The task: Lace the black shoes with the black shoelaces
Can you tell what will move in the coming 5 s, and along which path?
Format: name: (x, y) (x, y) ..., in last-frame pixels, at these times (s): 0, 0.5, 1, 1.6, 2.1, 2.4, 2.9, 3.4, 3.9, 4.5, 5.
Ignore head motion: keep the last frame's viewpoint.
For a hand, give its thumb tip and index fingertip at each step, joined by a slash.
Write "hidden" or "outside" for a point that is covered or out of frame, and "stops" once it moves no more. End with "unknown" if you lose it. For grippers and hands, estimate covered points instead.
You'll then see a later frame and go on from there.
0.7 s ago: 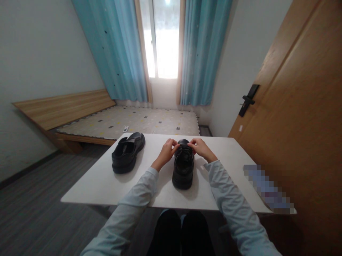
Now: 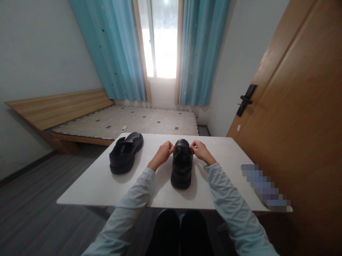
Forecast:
left hand: (174, 147)/(172, 149) (175, 147)/(173, 148) (178, 146)/(179, 146) (177, 147)/(176, 146) (175, 148)/(177, 147) (174, 148)/(174, 148) (172, 151)/(172, 153) (173, 150)/(173, 151) (181, 148)/(182, 145) (183, 149)/(181, 150) (173, 149)/(173, 149)
right hand: (190, 147)/(191, 148) (189, 148)/(190, 148) (189, 146)/(187, 148) (190, 148)/(191, 149) (192, 150)/(189, 149) (192, 151)/(190, 151) (194, 155)/(192, 154) (193, 155)/(192, 153) (189, 145)/(188, 145) (186, 150)/(187, 151) (191, 153)/(192, 154)

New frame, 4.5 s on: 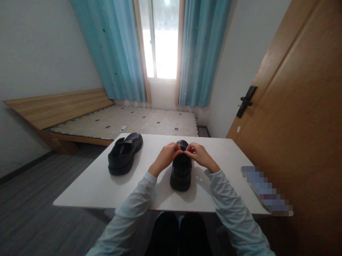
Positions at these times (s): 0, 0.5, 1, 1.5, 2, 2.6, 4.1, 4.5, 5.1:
left hand: (182, 151)/(180, 152) (172, 151)/(172, 150) (170, 156)/(172, 158) (181, 151)/(180, 149) (177, 149)/(177, 151) (173, 150)/(171, 154) (181, 155)/(182, 153) (186, 158)/(184, 160) (184, 156)/(184, 156)
right hand: (185, 152)/(187, 153) (191, 154)/(192, 156) (191, 158)/(193, 158) (185, 148)/(188, 152) (187, 150)/(190, 153) (190, 153)/(195, 154) (187, 158)/(185, 147) (189, 161)/(184, 148) (189, 162)/(183, 147)

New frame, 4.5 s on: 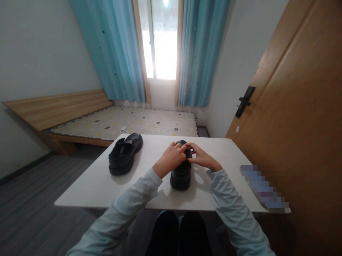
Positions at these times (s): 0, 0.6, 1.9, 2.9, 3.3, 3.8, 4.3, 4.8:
black shoelace: (188, 151) (188, 152) (187, 151) (185, 153) (183, 151) (183, 155) (184, 160) (188, 159)
left hand: (185, 158)/(184, 160) (184, 155)/(183, 155) (184, 157)/(182, 158) (182, 161)/(186, 163) (188, 163)/(192, 165) (190, 165)/(197, 167) (191, 171)/(199, 174) (186, 155)/(192, 154)
right hand: (188, 160)/(184, 147) (189, 161)/(183, 147) (188, 160)/(183, 145) (186, 160)/(182, 141) (180, 158)/(178, 147) (180, 157)/(177, 148) (178, 159)/(177, 149) (177, 159)/(176, 150)

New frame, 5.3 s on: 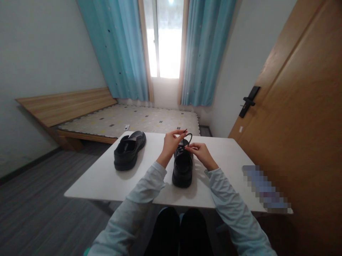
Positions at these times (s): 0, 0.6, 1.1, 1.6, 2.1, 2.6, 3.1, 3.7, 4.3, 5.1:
left hand: (186, 134)/(186, 132) (179, 149)/(178, 153) (186, 144)/(184, 145) (188, 143)/(189, 142) (183, 145)/(181, 150) (187, 150)/(184, 151) (186, 150)/(187, 149) (185, 148)/(180, 149) (183, 145)/(178, 144) (177, 137)/(177, 139)
right hand: (186, 148)/(186, 150) (187, 145)/(188, 146) (189, 143)/(190, 143) (186, 147)/(184, 148) (187, 146)/(188, 145) (186, 146)/(187, 144) (185, 146)/(186, 145) (188, 145)/(189, 145) (193, 141)/(194, 142) (195, 140)/(195, 143)

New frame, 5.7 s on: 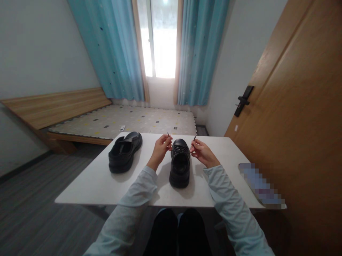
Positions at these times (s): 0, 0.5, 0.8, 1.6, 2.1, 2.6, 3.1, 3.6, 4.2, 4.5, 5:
left hand: (172, 138)/(171, 140) (174, 141)/(173, 143) (175, 143)/(172, 140) (179, 150)/(176, 150) (177, 150)/(176, 149) (174, 152)/(176, 152) (175, 148)/(177, 149) (178, 149)/(179, 149) (181, 149)/(181, 149) (181, 151)/(180, 151) (178, 149)/(177, 149)
right hand: (191, 142)/(193, 144) (190, 145)/(191, 146) (192, 144)/(195, 143) (185, 154)/(189, 156) (188, 155)/(185, 159) (185, 151)/(181, 147) (183, 150)/(180, 147) (183, 150)/(179, 146) (182, 150)/(179, 147) (182, 151)/(181, 149) (183, 151)/(184, 151)

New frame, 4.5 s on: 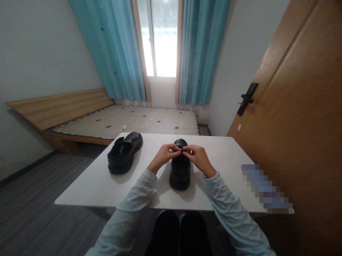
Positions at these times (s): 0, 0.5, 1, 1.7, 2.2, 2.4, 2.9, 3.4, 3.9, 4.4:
black lace-up shoe: (180, 165) (180, 165) (180, 165) (180, 165) (180, 165) (180, 165) (180, 165) (180, 165) (179, 165) (187, 158)
black shoelace: (182, 151) (180, 152) (177, 154) (175, 157) stops
left hand: (181, 153)/(181, 152) (178, 151)/(177, 151) (175, 152)/(174, 152) (173, 154)/(172, 157) (172, 155)/(170, 158) (170, 155)/(169, 158) (172, 154)/(170, 156) (168, 147)/(169, 148) (170, 150)/(171, 150) (170, 151)/(171, 152)
right hand: (183, 152)/(181, 150) (184, 153)/(184, 153) (186, 153)/(188, 154) (189, 156)/(187, 152) (189, 157)/(189, 153) (189, 157)/(191, 153) (188, 157)/(191, 154) (186, 148)/(189, 149) (172, 180)/(171, 173) (185, 167)/(183, 164)

